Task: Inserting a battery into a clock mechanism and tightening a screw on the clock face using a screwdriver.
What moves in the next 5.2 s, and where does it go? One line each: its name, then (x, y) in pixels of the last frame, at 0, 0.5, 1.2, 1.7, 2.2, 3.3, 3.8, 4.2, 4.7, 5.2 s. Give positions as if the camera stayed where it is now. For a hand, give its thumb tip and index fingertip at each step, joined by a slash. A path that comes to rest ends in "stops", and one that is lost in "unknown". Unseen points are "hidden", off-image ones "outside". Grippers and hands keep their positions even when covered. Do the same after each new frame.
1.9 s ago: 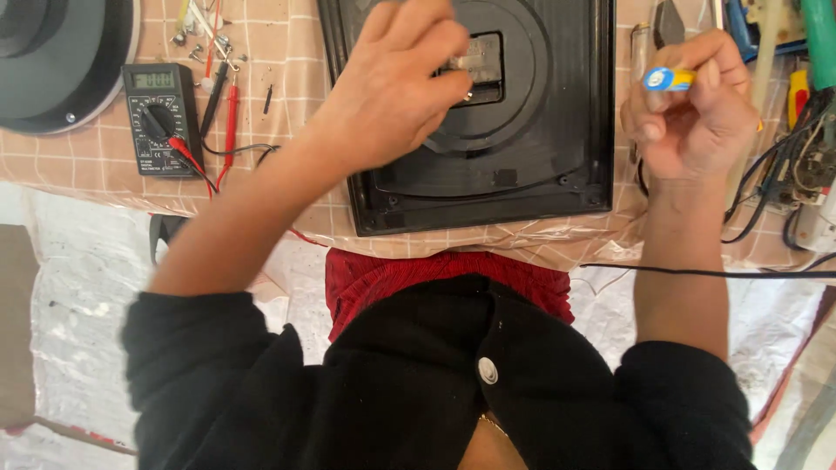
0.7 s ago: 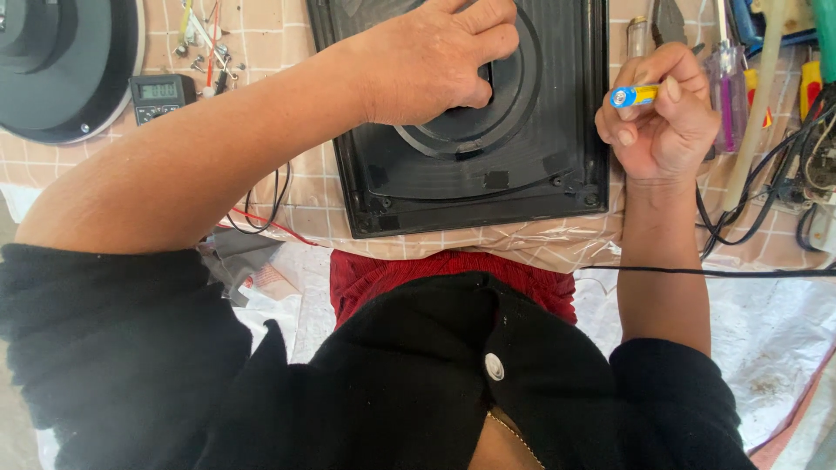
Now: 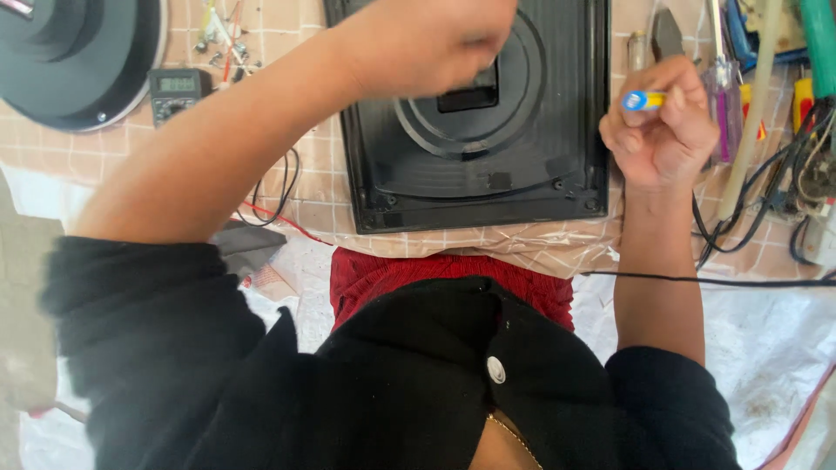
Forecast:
blue and yellow AA battery: (644, 101) (667, 99) (679, 81) (692, 68) (687, 73) (668, 73) (654, 79) (637, 87) (621, 92) (513, 97)
right hand: (667, 98)/(653, 97) (690, 103)/(677, 87) (690, 89)/(688, 76) (705, 85)/(714, 62) (690, 83)/(688, 62) (673, 94)/(674, 60) (659, 98)/(664, 63) (655, 105)/(647, 68) (645, 110)/(636, 79) (523, 116)/(524, 88)

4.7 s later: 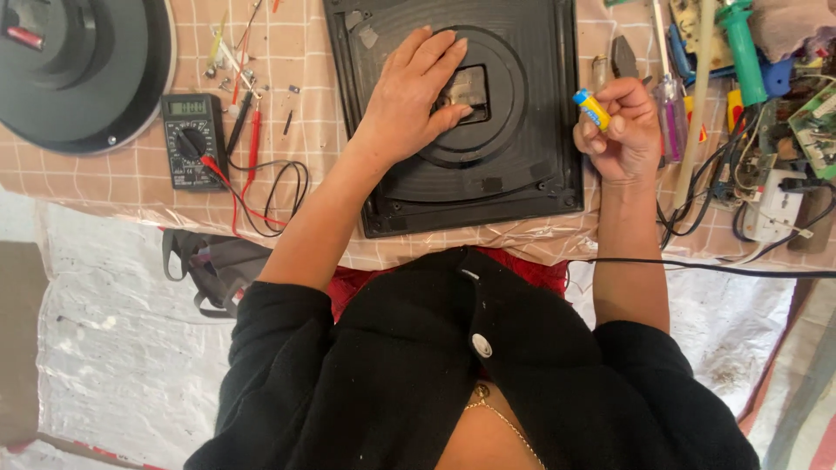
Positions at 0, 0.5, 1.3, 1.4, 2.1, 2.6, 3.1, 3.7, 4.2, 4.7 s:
blue and yellow AA battery: (592, 110) (507, 118) (439, 151) (435, 163) (539, 132) (588, 113) (586, 115) (581, 128) stops
small metal battery contact: (294, 89) (294, 89) (294, 89) (294, 89) (294, 89) hidden hidden (437, 190) (441, 167) (442, 168)
left hand: (467, 110)/(460, 45) (414, 94)/(422, 57) (431, 168)/(434, 138) (429, 175)/(430, 152) (278, 97)/(276, 93) (290, 96)/(278, 96) (325, 121)/(317, 120) (426, 189)/(429, 150) (434, 166)/(429, 162) (432, 172)/(432, 172)
right hand: (611, 123)/(602, 98) (513, 132)/(513, 109) (452, 151)/(455, 143) (450, 168)/(450, 155) (543, 139)/(545, 124) (595, 117)/(599, 113) (596, 127)/(598, 122) (447, 182)/(433, 160) (441, 174)/(443, 176) (444, 171)/(455, 179)

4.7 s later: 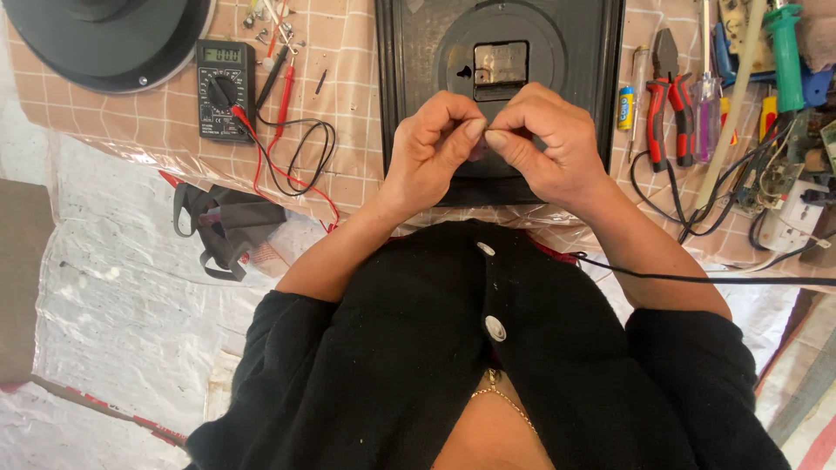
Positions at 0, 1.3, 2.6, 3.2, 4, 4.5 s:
small metal battery contact: (486, 128) (503, 99) (477, 93) stops
left hand: (479, 128)/(477, 130) (447, 108)/(449, 107) (462, 120)/(466, 93) (443, 111)/(477, 86) (433, 93)/(461, 77) (440, 118)/(462, 95)
right hand: (488, 131)/(498, 140) (502, 104)/(503, 87) (479, 88)/(479, 83) (476, 86)/(478, 81) (518, 97)/(524, 66) (493, 138)/(485, 104)

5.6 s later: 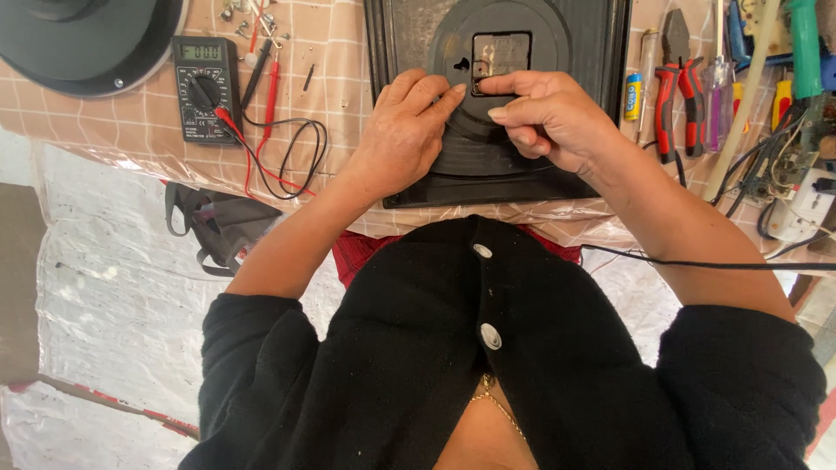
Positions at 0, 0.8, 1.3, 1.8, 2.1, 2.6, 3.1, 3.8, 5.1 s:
right hand: (494, 116)/(480, 90) (500, 94)/(499, 83) (491, 77)/(496, 57) (488, 82)/(500, 50) (481, 86)/(498, 52) (492, 83)/(496, 52) (497, 79)/(497, 52) (487, 114)/(478, 88) (492, 109)/(483, 94)

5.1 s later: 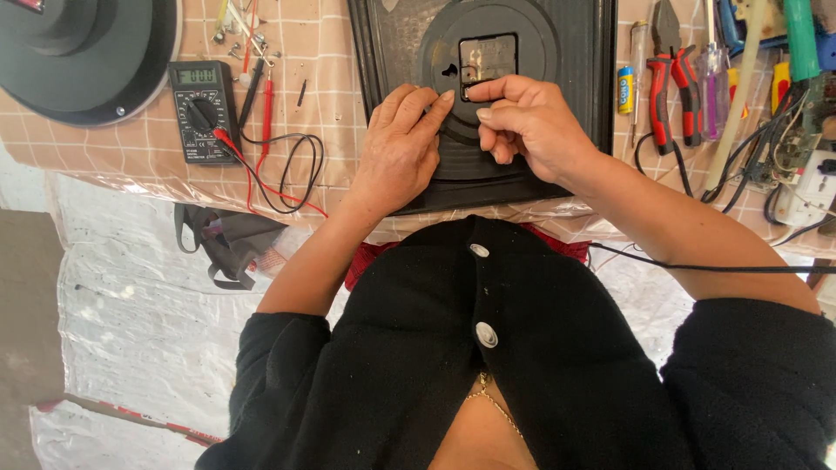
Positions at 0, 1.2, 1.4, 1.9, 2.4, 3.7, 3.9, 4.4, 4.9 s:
left hand: (427, 133)/(449, 94) (426, 135)/(449, 95) (428, 134)/(449, 95) (429, 134)/(448, 95) (428, 133)/(449, 94) (417, 117)/(458, 90) (418, 108)/(456, 91) (419, 101)/(455, 95) (425, 94)/(459, 92)

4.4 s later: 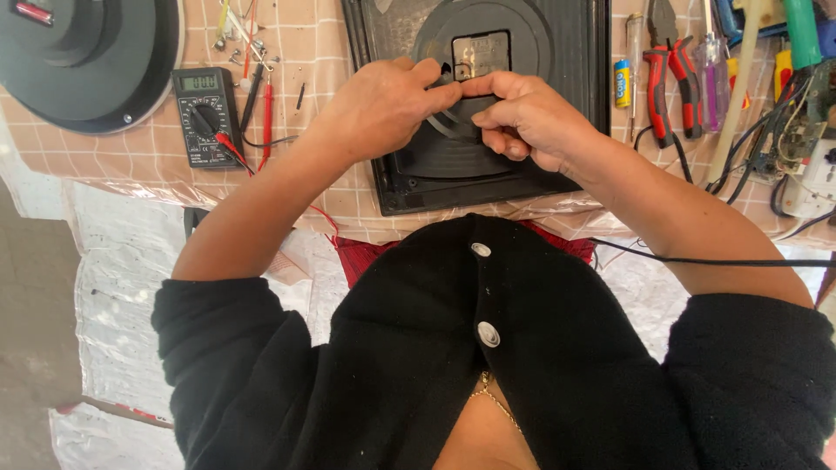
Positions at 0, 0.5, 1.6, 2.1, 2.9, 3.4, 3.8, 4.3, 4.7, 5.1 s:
blue and yellow AA battery: (622, 82) (622, 82) (622, 82) (622, 82) (622, 82) (622, 82) (613, 73) (634, 66) (501, 94) (472, 89)
left hand: (415, 101)/(450, 93) (421, 94)/(454, 91) (401, 103)/(439, 84) (396, 107)/(437, 83) (383, 138)/(389, 113) (397, 158)/(379, 127) stops
right hand: (480, 118)/(459, 97) (483, 119)/(458, 94) (480, 125)/(461, 88) (484, 114)/(464, 87) (680, 56)/(682, 52) (625, 88)/(630, 43) (617, 88)/(619, 52) (637, 64)/(644, 29) (515, 88)/(523, 73) (497, 91)/(489, 81)

